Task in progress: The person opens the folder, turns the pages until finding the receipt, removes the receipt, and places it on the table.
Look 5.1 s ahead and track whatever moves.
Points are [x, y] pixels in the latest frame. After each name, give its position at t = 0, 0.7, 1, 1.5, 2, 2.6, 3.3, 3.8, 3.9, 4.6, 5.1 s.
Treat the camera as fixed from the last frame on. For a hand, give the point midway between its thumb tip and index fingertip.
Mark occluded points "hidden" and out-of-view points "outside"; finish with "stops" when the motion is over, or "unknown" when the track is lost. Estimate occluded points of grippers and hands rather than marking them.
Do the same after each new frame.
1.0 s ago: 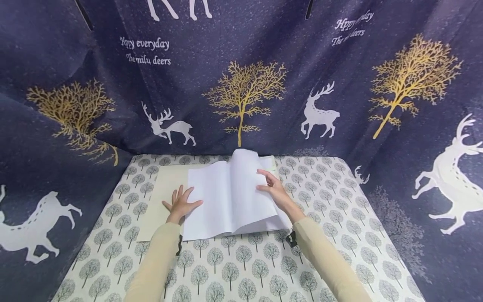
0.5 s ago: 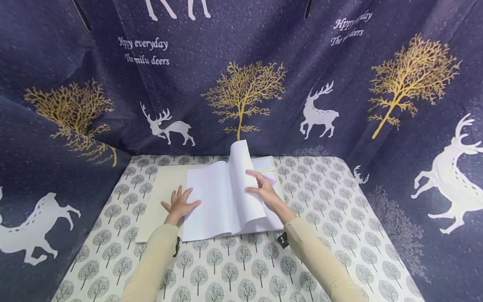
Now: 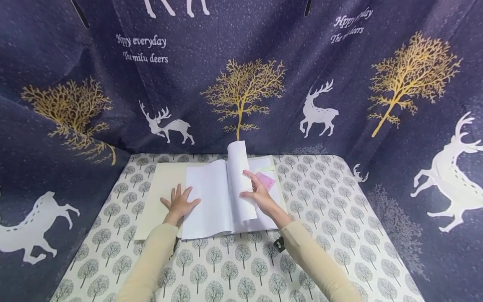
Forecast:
white paper pages: [241, 185] [230, 186] [225, 189] [218, 191] [215, 192] [213, 195] [211, 197] [210, 200] stops
pink receipt: [264, 182] [264, 182] [264, 182] [264, 182] [264, 182] [264, 182] [264, 182] [264, 182] [264, 182] [252, 189] [255, 190]
left hand: [193, 193] [199, 187] [203, 178] [214, 168] [214, 178] [207, 185] [200, 195] stops
right hand: [241, 182] [228, 194] [221, 198] [213, 208] [208, 213] [204, 218] [204, 221] [213, 205] [219, 198] [264, 179] [268, 184]

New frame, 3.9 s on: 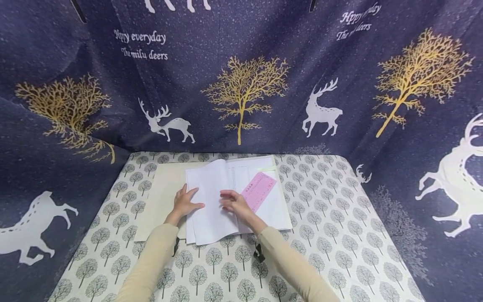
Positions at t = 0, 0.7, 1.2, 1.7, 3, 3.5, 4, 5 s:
pink receipt: [257, 191] [253, 193] [255, 194] [256, 194] [257, 193] [270, 199] [275, 198] [297, 190]
right hand: [220, 198] [265, 179] [270, 184] [270, 186] [270, 188] [277, 186] [286, 186] [310, 190]

